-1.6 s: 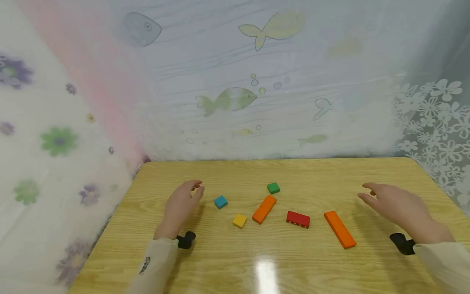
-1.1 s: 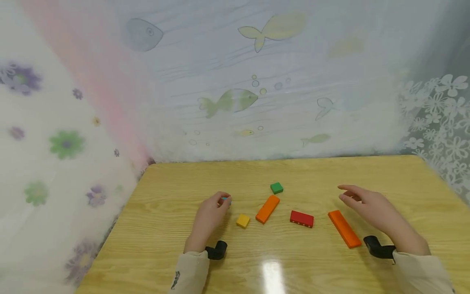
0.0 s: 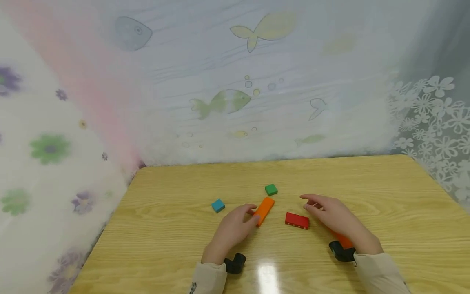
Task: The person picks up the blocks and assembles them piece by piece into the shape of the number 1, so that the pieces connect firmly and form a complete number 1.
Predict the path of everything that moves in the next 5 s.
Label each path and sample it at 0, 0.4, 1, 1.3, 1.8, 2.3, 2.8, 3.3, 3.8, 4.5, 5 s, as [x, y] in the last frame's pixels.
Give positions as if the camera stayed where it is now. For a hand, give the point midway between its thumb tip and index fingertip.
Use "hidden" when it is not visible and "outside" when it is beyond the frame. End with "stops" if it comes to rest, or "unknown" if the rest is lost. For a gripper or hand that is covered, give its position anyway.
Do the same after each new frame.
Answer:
shorter orange rectangular block: [264, 211] [264, 211] [263, 212] [263, 212] [267, 220] [269, 229] [271, 232] [275, 240] [276, 246] stops
red rectangular block: [297, 220] [297, 220] [296, 221] [297, 220] [297, 217] [295, 214] [294, 214] [288, 218] [276, 225] [274, 229] [273, 229]
left hand: [257, 211] [255, 218] [258, 218] [256, 218] [258, 225] [259, 229] [260, 231] [263, 238] [263, 244] stops
right hand: [300, 201] [292, 210] [287, 220] [290, 218] [290, 212] [289, 209] [288, 208] [282, 213] [269, 223] stops

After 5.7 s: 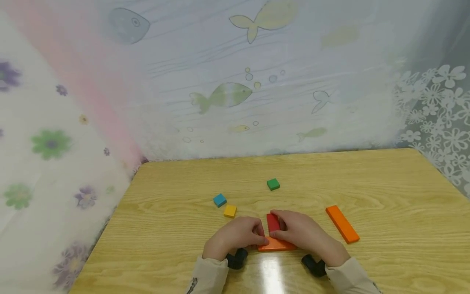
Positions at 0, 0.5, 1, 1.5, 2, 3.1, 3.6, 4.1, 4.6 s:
longer orange rectangular block: [342, 224] [342, 224] [342, 224] [342, 224] [342, 224] [338, 225] [340, 227] [338, 226] [329, 220]
right hand: [268, 222] [268, 222] [274, 216] [290, 207] [309, 198] [325, 206] [324, 207] [321, 205] [320, 204]

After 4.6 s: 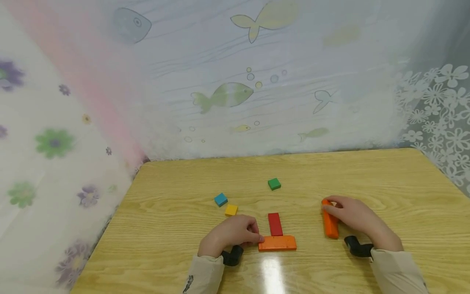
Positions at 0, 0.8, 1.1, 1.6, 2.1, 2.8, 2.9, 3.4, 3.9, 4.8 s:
longer orange rectangular block: [330, 219] [318, 214] [308, 209] [295, 203] [287, 199] [281, 199] [279, 198] [278, 196] [277, 198] [274, 199]
right hand: [321, 204] [312, 199] [305, 195] [293, 189] [286, 185] [279, 186] [277, 186] [275, 184] [273, 187] [269, 190]

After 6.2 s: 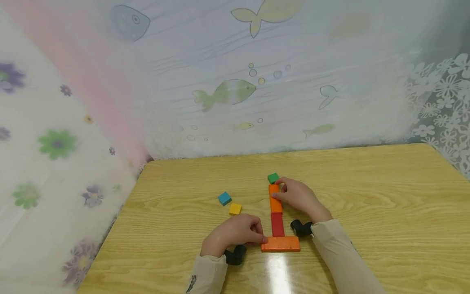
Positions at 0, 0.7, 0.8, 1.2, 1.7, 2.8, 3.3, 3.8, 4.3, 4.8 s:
right hand: [271, 190] [270, 192] [270, 193] [270, 194] [271, 194] [271, 194] [271, 195] [272, 191] [278, 183] [279, 181]

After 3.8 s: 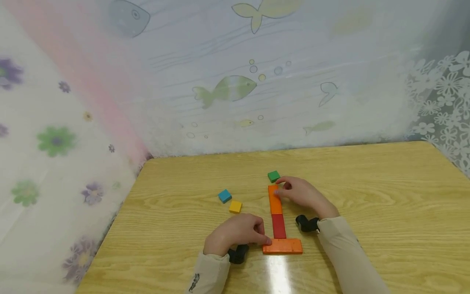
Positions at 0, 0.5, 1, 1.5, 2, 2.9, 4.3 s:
right hand: [272, 188] [278, 180] [279, 178] [277, 176] [275, 173] stops

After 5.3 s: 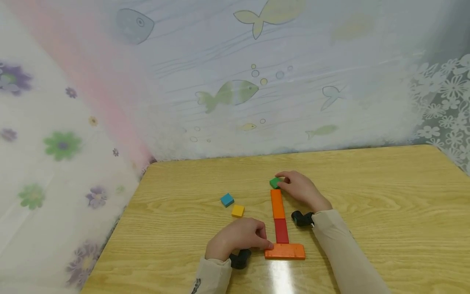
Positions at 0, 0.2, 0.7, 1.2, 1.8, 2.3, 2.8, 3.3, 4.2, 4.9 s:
left hand: [266, 245] [266, 245] [266, 245] [266, 244] [266, 240] [266, 239] [266, 238] [263, 233] [244, 205] [240, 205]

